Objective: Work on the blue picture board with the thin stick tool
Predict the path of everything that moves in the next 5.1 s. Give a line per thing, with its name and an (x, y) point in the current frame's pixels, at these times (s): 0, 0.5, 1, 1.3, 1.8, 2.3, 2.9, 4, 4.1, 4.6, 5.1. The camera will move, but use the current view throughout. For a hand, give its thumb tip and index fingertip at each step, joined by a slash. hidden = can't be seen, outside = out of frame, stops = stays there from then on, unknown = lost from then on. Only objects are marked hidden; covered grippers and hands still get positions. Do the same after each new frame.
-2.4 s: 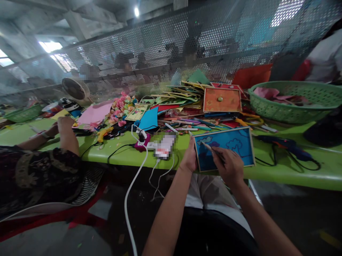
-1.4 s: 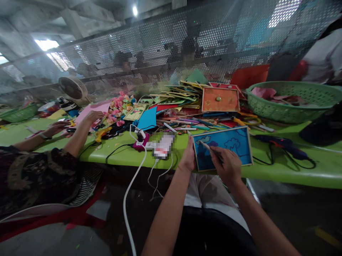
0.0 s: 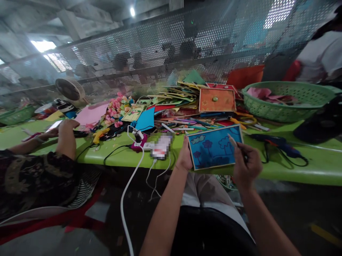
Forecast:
blue picture board with light frame: (216, 148) (214, 147) (211, 147) stops
thin stick tool: (238, 146) (236, 147) (230, 151) (231, 151) (235, 148) (231, 149) stops
left hand: (187, 135)/(203, 134) (184, 134)/(199, 132) (183, 134)/(199, 134) (184, 134)/(196, 133) (183, 135)/(194, 134) (184, 135)/(195, 133) (187, 134)/(199, 133) stops
right hand: (234, 148)/(235, 145) (235, 148)/(234, 146) (229, 152)/(226, 149) (230, 152)/(228, 148) (234, 151)/(233, 146) (232, 153)/(229, 149) (230, 156)/(227, 151) (230, 153)/(227, 150) stops

